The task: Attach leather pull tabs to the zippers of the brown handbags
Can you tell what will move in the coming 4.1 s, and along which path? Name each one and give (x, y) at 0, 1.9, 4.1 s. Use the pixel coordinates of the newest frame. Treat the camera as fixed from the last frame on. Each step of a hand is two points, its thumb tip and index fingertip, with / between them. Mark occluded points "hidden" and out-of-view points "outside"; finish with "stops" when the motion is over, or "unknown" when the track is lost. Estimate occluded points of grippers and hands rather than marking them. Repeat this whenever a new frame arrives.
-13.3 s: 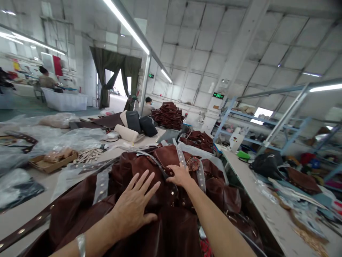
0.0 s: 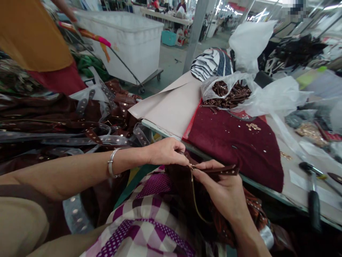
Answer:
brown studded handbag with patterned lining: (214, 203) (199, 169) hidden
black-handled hammer: (313, 195) (302, 182) (321, 171)
left hand: (189, 164)/(178, 161) (204, 151)/(220, 148) unknown
right hand: (196, 171)/(196, 170) (290, 196)/(302, 192) (283, 148)/(281, 154)

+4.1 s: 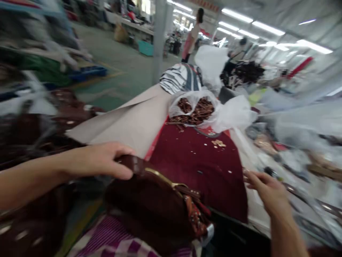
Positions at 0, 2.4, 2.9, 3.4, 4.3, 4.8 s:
brown studded handbag with patterned lining: hidden outside outside (222, 249) outside outside
right hand: (242, 171)/(243, 176) outside (245, 170)/(244, 170) (244, 171)/(247, 177) outside outside

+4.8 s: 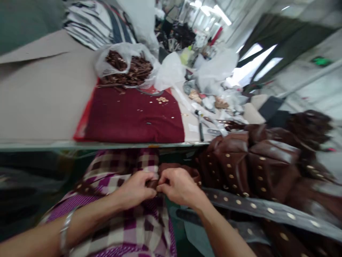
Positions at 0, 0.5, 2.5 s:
brown studded handbag with patterned lining: (174, 175) (173, 178) outside
left hand: (151, 196)/(149, 193) (156, 190)/(157, 188) (236, 253)/(220, 242)
right hand: (157, 188)/(158, 188) (156, 190)/(158, 186) (255, 240)/(240, 218)

